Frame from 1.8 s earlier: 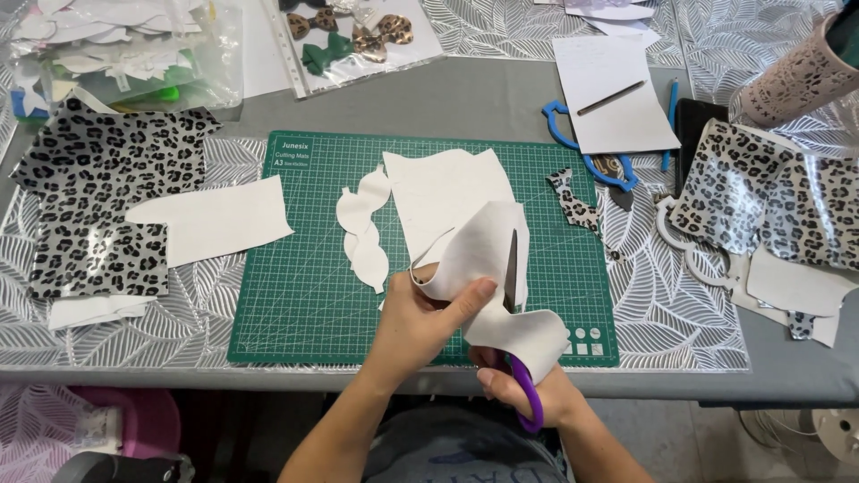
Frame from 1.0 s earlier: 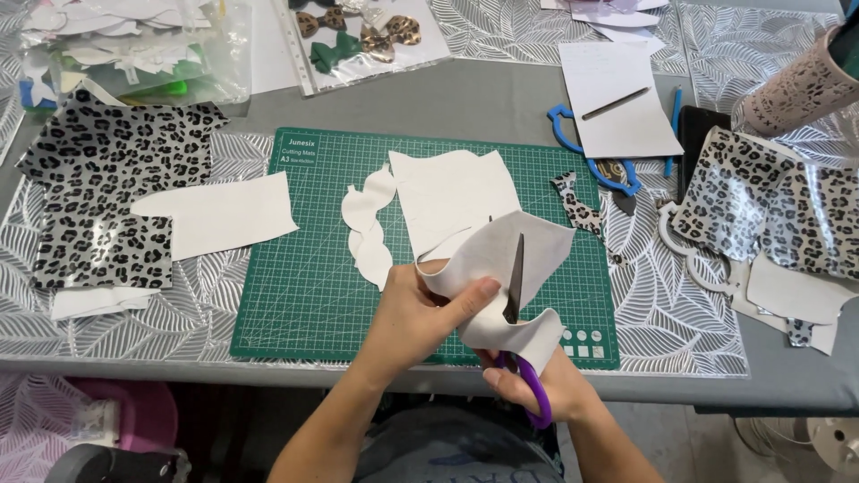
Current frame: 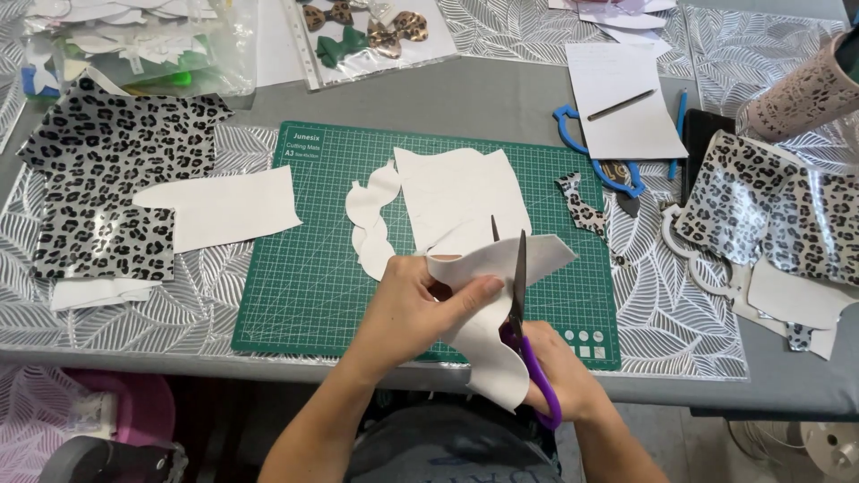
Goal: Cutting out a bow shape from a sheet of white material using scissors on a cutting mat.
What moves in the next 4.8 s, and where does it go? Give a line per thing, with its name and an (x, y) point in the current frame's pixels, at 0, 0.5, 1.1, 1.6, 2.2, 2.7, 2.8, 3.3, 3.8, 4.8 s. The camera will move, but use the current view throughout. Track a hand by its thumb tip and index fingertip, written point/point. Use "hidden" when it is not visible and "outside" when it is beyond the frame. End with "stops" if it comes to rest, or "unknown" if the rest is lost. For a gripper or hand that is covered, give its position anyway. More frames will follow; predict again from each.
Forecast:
white bow cutout with leopard-print reverse: (486, 298) (483, 298) (487, 281) (484, 289) (491, 296) (488, 296) (488, 296) (489, 297) (502, 314) (496, 297)
left hand: (497, 286)/(464, 320) (495, 288)/(470, 315) (498, 285)/(489, 302) (496, 287)/(460, 319) (502, 295)/(444, 323) (500, 296)/(439, 323) (499, 297)/(435, 321) (497, 282)/(498, 293) (508, 289)/(499, 304) (503, 280)/(503, 289)
right hand: (489, 376)/(499, 368) (497, 375)/(511, 371) (495, 374)/(511, 367) (499, 378)/(523, 378) (503, 382)/(519, 373) (506, 381)/(531, 376) (507, 381)/(531, 376) (505, 379)/(529, 377) (495, 375)/(497, 379) (488, 360)/(508, 373)

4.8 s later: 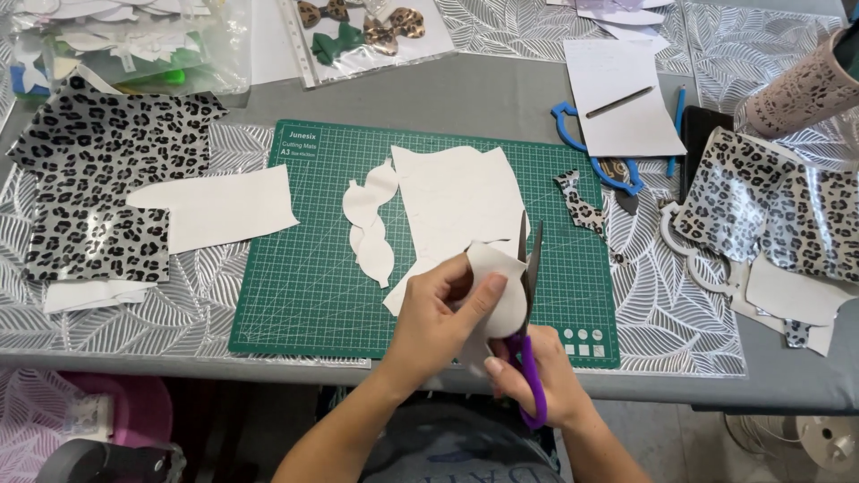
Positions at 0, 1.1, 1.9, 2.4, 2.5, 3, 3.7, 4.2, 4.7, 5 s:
purple-handled scissors: (523, 331) (528, 326) (535, 319) (527, 292) (523, 294) (517, 302) (515, 327) (518, 330) (509, 328) (509, 328)
white bow cutout with leopard-print reverse: (494, 298) (471, 293) (475, 294) (491, 249) (488, 248) (467, 246) (434, 218) (461, 247) stops
left hand: (501, 281)/(501, 290) (495, 274)/(452, 297) (456, 229)/(483, 264) (469, 292)/(514, 285) (441, 248)/(504, 245) (503, 256)/(512, 266) (459, 229)/(455, 235) (484, 271)/(479, 285) (487, 282)/(455, 304) (484, 285)/(472, 297)
right hand: (486, 361)/(507, 374) (503, 373)/(530, 371) (506, 358)/(530, 370) (495, 322)/(497, 327) (492, 322)/(504, 335) (483, 325)/(500, 339) (503, 380)/(528, 373) (498, 378)/(511, 364) (490, 371)/(509, 363) (489, 370)/(513, 368)

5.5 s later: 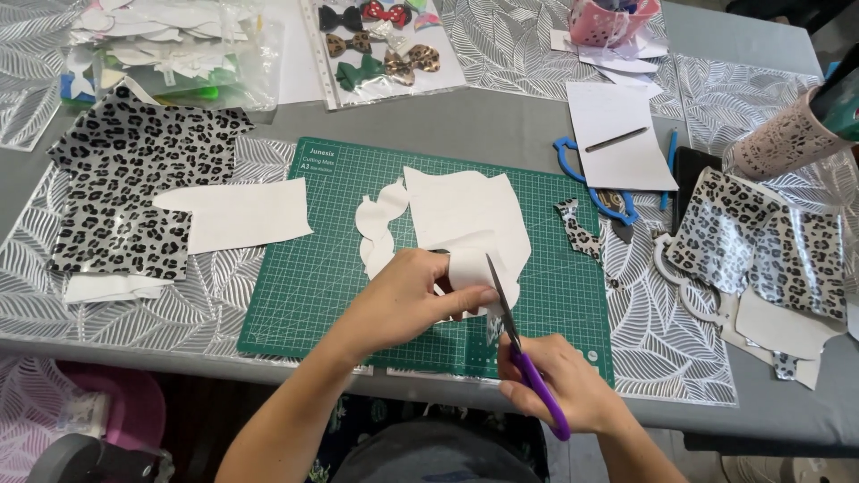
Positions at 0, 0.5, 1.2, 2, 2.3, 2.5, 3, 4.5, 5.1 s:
white bow cutout with leopard-print reverse: (468, 267) (468, 276) (460, 279) (451, 258) (451, 258) (453, 258) (462, 260) (480, 267) (491, 280)
left hand: (494, 294)/(476, 311) (492, 301)/(487, 307) (488, 306)/(486, 315) (489, 298)/(472, 248) (489, 296)/(468, 237) (488, 299)/(470, 234) (490, 303)/(467, 246) (492, 304)/(484, 242) (494, 317)/(496, 235)
right hand: (496, 384)/(519, 384) (487, 388)/(499, 383) (481, 389)/(495, 387) (482, 387)/(497, 379) (482, 384)/(503, 385) (486, 386)/(510, 388) stops

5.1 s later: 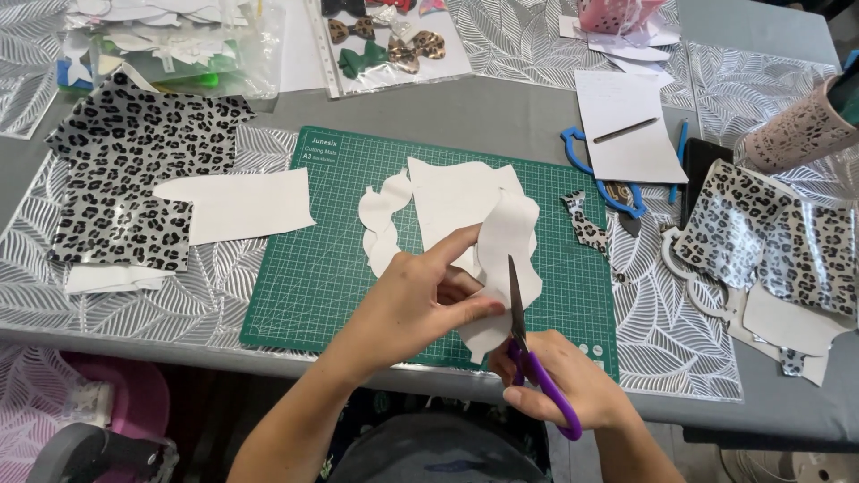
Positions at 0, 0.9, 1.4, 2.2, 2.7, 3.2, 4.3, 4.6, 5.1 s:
white bow cutout with leopard-print reverse: (498, 274) (497, 282) (498, 288) (491, 281) (489, 286) (497, 297) (507, 293) (517, 299) (510, 294)
left hand: (500, 312)/(504, 228) (496, 323)/(501, 234) (498, 327)/(512, 248) (495, 300)/(483, 249) (486, 290)/(490, 288) (495, 297)/(502, 299) (504, 281)/(512, 270) (507, 296)/(506, 292) (504, 299)/(506, 292)
right hand: (500, 390)/(519, 382) (512, 392)/(531, 395) (515, 394)/(536, 393) (494, 381)/(516, 392) (484, 379)/(507, 387) (476, 379)/(487, 376) (483, 374)/(502, 378) (486, 377)/(502, 375) (489, 380)/(505, 378)

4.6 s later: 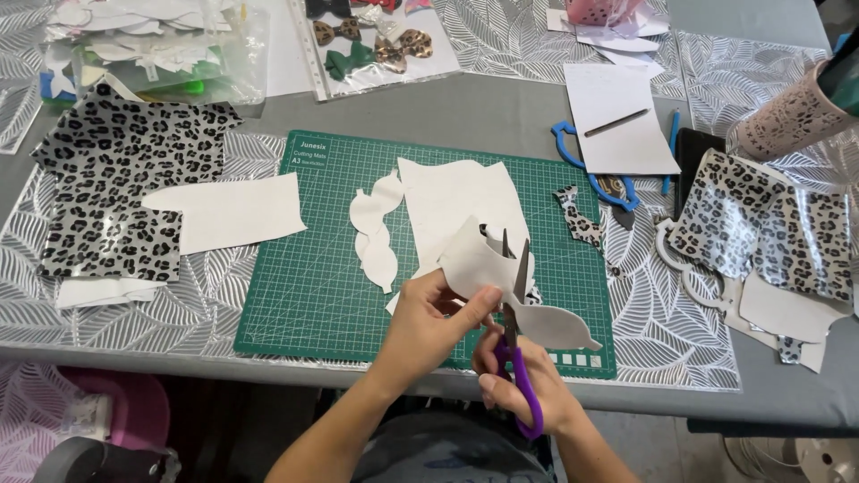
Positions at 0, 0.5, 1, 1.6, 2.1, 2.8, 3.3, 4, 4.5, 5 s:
white bow cutout with leopard-print reverse: (507, 298) (500, 293) (492, 289) (493, 298) (492, 310) (493, 329) (493, 336) (478, 335) stops
left hand: (496, 295)/(496, 291) (493, 298)/(496, 291) (490, 288)/(487, 290) (491, 296)/(485, 304) (494, 299)/(471, 323) (494, 300)/(469, 322) (492, 300)/(441, 325) (485, 293)/(491, 304) (490, 302)/(489, 315) (487, 303)/(493, 305)
right hand: (479, 377)/(496, 374) (482, 379)/(498, 377) (479, 378)/(500, 376) (487, 381)/(511, 380) (491, 386)/(501, 375) (498, 396)/(507, 401) (501, 399)/(487, 353) (498, 394)/(512, 379) (503, 396)/(510, 379) (493, 388)/(513, 383)

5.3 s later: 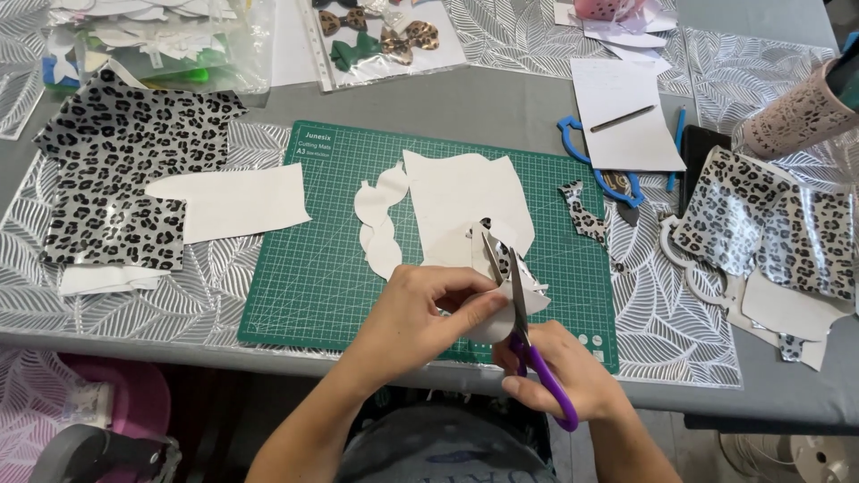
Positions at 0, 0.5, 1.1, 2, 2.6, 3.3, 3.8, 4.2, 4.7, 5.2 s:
purple-handled scissors: (523, 339) (525, 337) (513, 332) (568, 310) (555, 285) (597, 223) (586, 321) (522, 335) stops
white bow cutout with leopard-print reverse: (493, 318) (492, 317) (499, 322) (389, 242) (363, 223) stops
small white sheet with leopard-print reverse: hidden hidden hidden (498, 284) (505, 282) (528, 279) (502, 258) (502, 252) stops
left hand: (503, 297)/(505, 309) (500, 299)/(504, 307) (504, 287)/(502, 304) (374, 188)/(383, 196) (490, 309)/(483, 299) (515, 308)/(504, 309) (502, 279)/(485, 272) (504, 283)/(484, 270) stops
right hand: (498, 381)/(516, 376) (500, 377)/(526, 377) (481, 370)/(493, 394) (523, 333)/(542, 351) (527, 302)/(543, 298) (540, 241)/(549, 231) (562, 347)/(552, 355) (501, 370)/(499, 358) (496, 367)/(495, 357) (498, 369)/(504, 364)

